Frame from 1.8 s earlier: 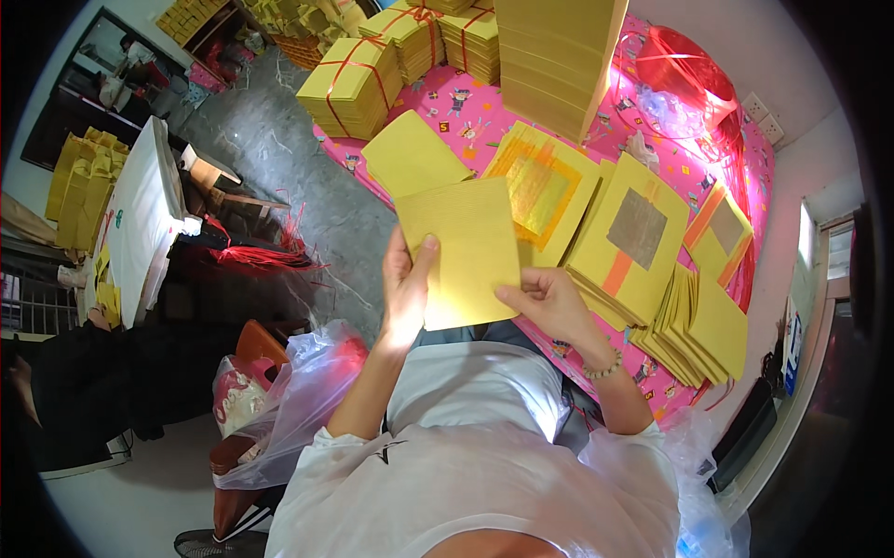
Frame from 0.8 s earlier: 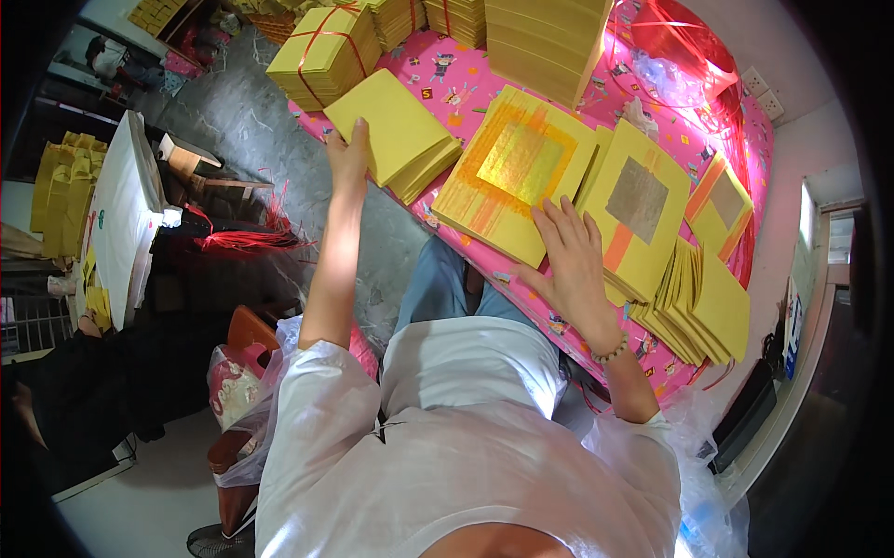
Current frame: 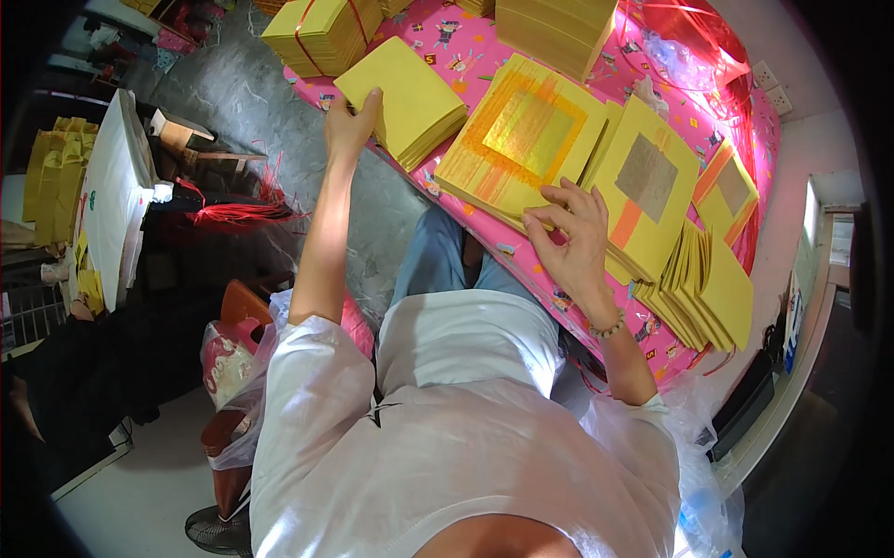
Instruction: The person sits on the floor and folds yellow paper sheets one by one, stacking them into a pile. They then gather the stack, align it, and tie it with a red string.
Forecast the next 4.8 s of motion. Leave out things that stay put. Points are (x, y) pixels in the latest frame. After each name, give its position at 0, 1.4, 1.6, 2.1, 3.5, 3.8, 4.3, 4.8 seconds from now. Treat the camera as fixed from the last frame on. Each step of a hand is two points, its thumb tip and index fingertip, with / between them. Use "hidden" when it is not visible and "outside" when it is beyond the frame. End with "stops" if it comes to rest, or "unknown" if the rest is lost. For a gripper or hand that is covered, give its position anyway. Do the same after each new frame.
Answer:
yellow paper sheaf with gold foil: (525, 138) (514, 132) (502, 128) (521, 182) (538, 130) (548, 140) (555, 146) (563, 160)
left hand: (378, 92)/(366, 95) (423, 135)/(424, 116) (422, 144)/(420, 122) (461, 159)/(460, 131) (510, 140)/(506, 97) (528, 133)/(526, 92) (535, 134)/(536, 101) (531, 154)/(533, 129)
right hand: (532, 222)/(537, 214) (625, 128)/(633, 101) (614, 126)/(602, 102) (619, 131)/(583, 107) (545, 159)/(561, 120) (567, 150)/(574, 121) (568, 152)/(578, 126) (571, 176)/(584, 146)

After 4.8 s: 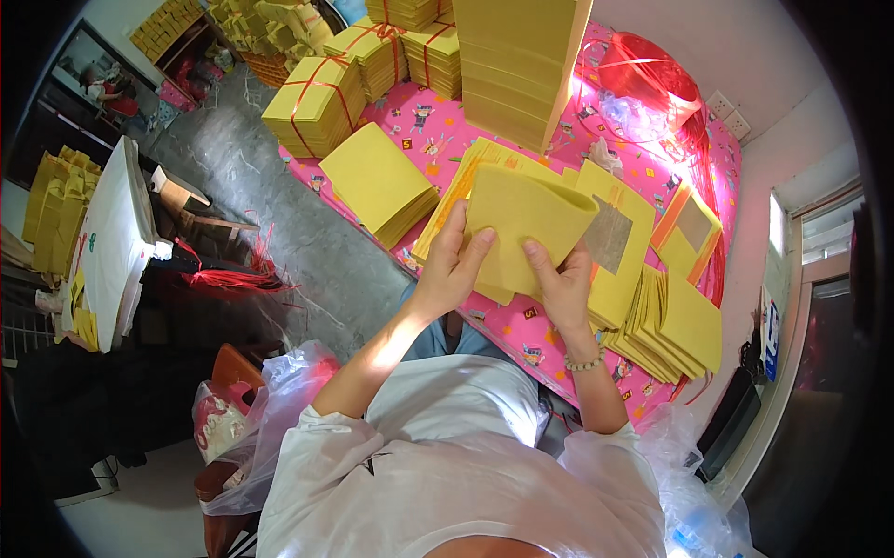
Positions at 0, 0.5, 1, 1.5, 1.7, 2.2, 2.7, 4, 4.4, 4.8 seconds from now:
yellow paper sheaf with gold foil: (522, 230) (501, 243) (502, 235) (494, 263) (489, 268) (478, 270) (451, 249) (378, 175) stops
left hand: (490, 229)/(491, 207) (474, 233)/(477, 211) (475, 227)/(478, 206) (468, 250)/(473, 217) (463, 253)/(469, 223) (451, 252)/(460, 231) (423, 235)/(430, 217) (358, 177)/(360, 172) (355, 175)/(340, 176) (328, 186)/(335, 188)
right hand: (526, 245)/(538, 216) (508, 250)/(514, 224) (520, 244)/(519, 225) (538, 228)/(532, 231) (543, 219)/(533, 230) (511, 267)/(499, 264) (485, 271)/(477, 274) (497, 289)/(506, 252) (492, 293)/(502, 258) (495, 292)/(503, 259)

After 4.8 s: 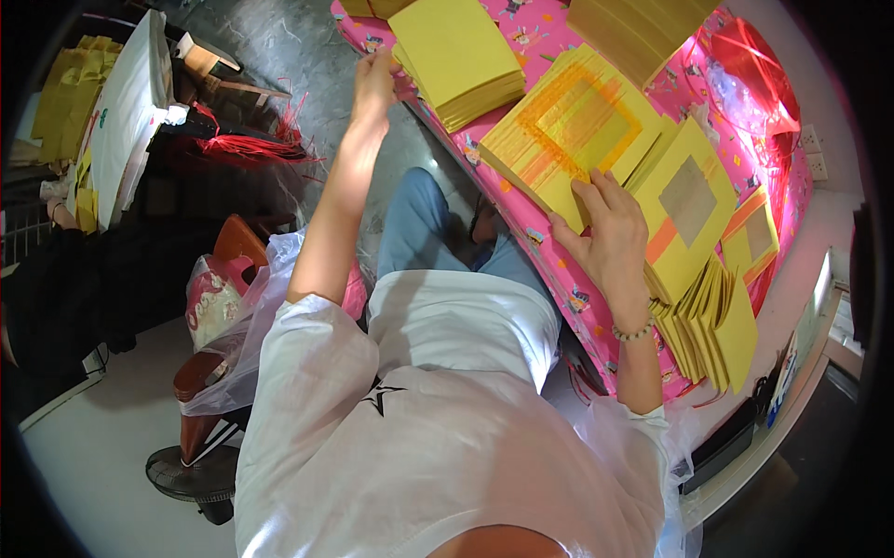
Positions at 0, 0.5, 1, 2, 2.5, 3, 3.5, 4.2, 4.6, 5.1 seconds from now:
yellow paper sheaf with gold foil: (576, 128) (576, 128) (576, 128) (585, 126) (584, 124) (598, 117) (618, 149) (600, 148) (659, 161) (698, 193)
left hand: (389, 48)/(394, 54) (349, 84)/(351, 72) (357, 93)/(362, 78) (500, 159)/(509, 145) (501, 166)/(508, 147) (542, 147)/(570, 131) (545, 149)/(558, 141) (577, 153)/(579, 113) (613, 181)/(595, 134) (647, 230)/(650, 190)
right hand: (563, 218)/(584, 185) (563, 222)/(573, 205) (571, 212)/(575, 202) (584, 199)/(584, 207) (581, 198)/(583, 205) (593, 183)/(635, 143) (579, 195)/(621, 123) (585, 182)/(605, 141) (637, 194)/(658, 164) (679, 221)/(680, 176)

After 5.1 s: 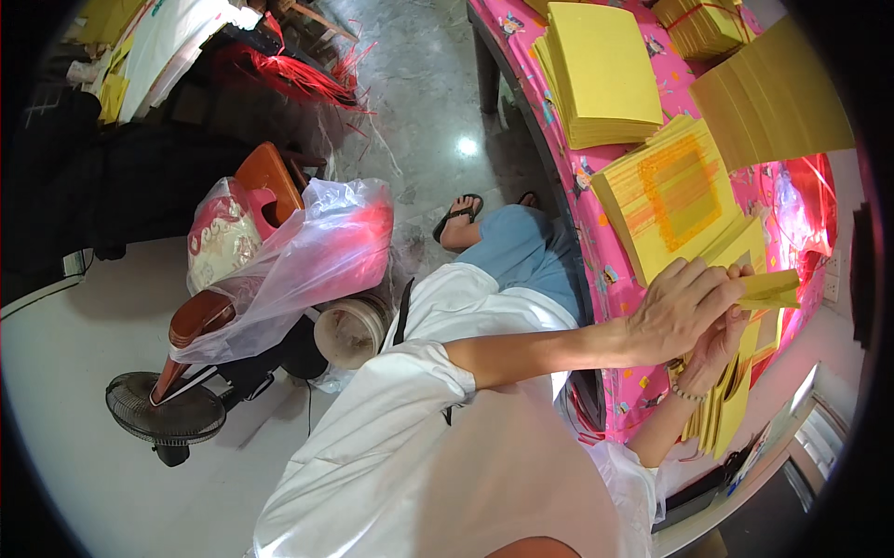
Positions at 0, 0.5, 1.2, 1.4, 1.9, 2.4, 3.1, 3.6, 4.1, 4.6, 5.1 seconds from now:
yellow paper sheaf with gold foil: (754, 290) (711, 243) (717, 226) (718, 232) (723, 237) (732, 251) (725, 251) (712, 242) (714, 245) (698, 258) (688, 255)
left hand: (719, 311)/(738, 284) (673, 218)/(681, 198) (709, 178)/(709, 191) (713, 184)/(713, 195) (699, 205)/(704, 209) (714, 224)/(716, 213) (711, 222)/(715, 205) (707, 207)/(709, 191) (704, 213)/(716, 183) (692, 226)/(701, 203) (671, 217)/(685, 196)
right hand: (733, 307)/(741, 267) (692, 252)/(709, 235) (717, 237)/(713, 215) (724, 242)/(715, 216) (714, 253)/(725, 223) (711, 267)/(735, 235) (713, 267)/(726, 239) (716, 253)/(720, 227) (724, 260)/(714, 237) (723, 262)/(708, 251) (705, 272)/(689, 264)

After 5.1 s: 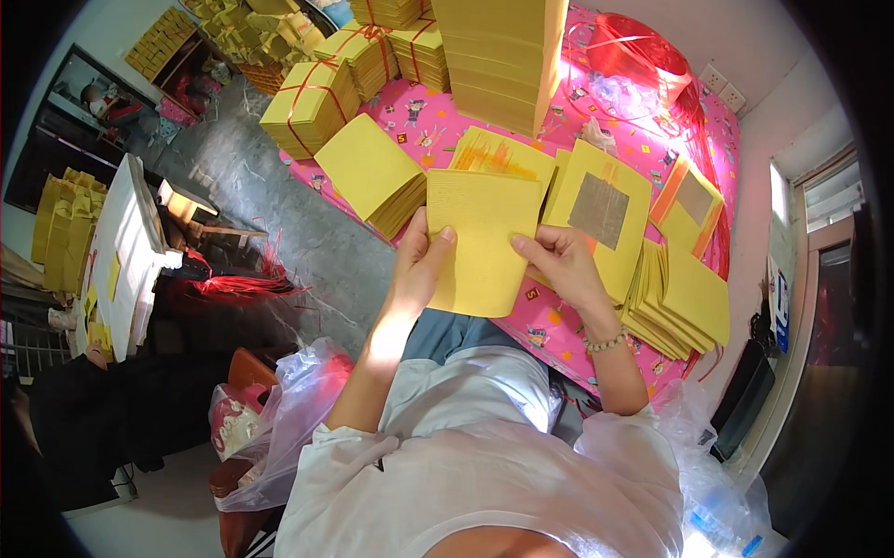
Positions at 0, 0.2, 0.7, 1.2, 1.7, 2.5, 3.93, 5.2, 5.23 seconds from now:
yellow paper sheaf with gold foil: (481, 243) (466, 245) (422, 258) (361, 189) (376, 167) (380, 158) (372, 159) stops
yellow paper sheaf with gold foil: (499, 156) (499, 156) (499, 156) (499, 156) (499, 156) (499, 156) (474, 194) (480, 199) (480, 200)
left hand: (451, 231)/(457, 206) (440, 229)/(444, 207) (395, 258)/(394, 233) (336, 197)/(340, 184) (360, 171)/(359, 170) (361, 166)/(338, 167) (453, 259)/(456, 235) (468, 221)/(454, 191) (471, 221)/(456, 190)
right hand: (518, 237)/(510, 243) (504, 243)/(496, 247) (463, 278)/(469, 283) (471, 257)/(473, 239) (498, 262)/(501, 246) (494, 281)/(498, 260) (498, 257)/(504, 258) (487, 246)/(496, 199) (489, 246)/(496, 199)

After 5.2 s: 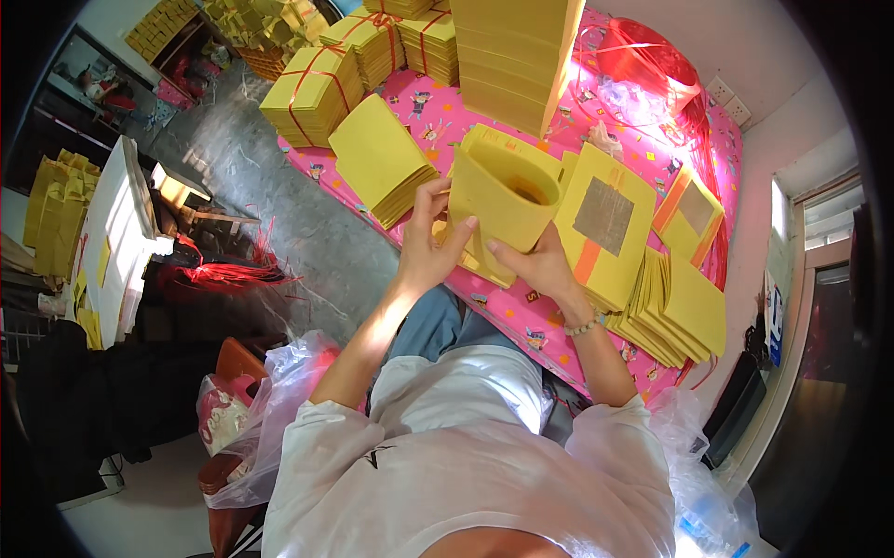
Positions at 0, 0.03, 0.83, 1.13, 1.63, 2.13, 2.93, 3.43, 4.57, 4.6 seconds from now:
yellow paper sheaf with gold foil: (503, 202) (502, 204) (499, 226) (513, 211) (512, 217) (515, 219) (509, 244) (493, 259) (458, 261) (457, 262)
left hand: (473, 219)/(460, 188) (476, 219)/(462, 187) (474, 224)/(469, 209) (485, 220)/(483, 191) (485, 198)/(490, 177) (487, 205)/(487, 180) (477, 235)/(481, 223) (465, 244)/(472, 232) (429, 248)/(437, 226) (428, 247)/(436, 225)
right hand: (492, 246)/(502, 198) (493, 246)/(502, 199) (506, 246)/(507, 212) (516, 230)/(517, 205) (523, 225)/(525, 197) (522, 234)/(527, 198) (519, 264)/(522, 228) (527, 236)/(517, 233) (488, 277)/(480, 274) (487, 277)/(479, 274)

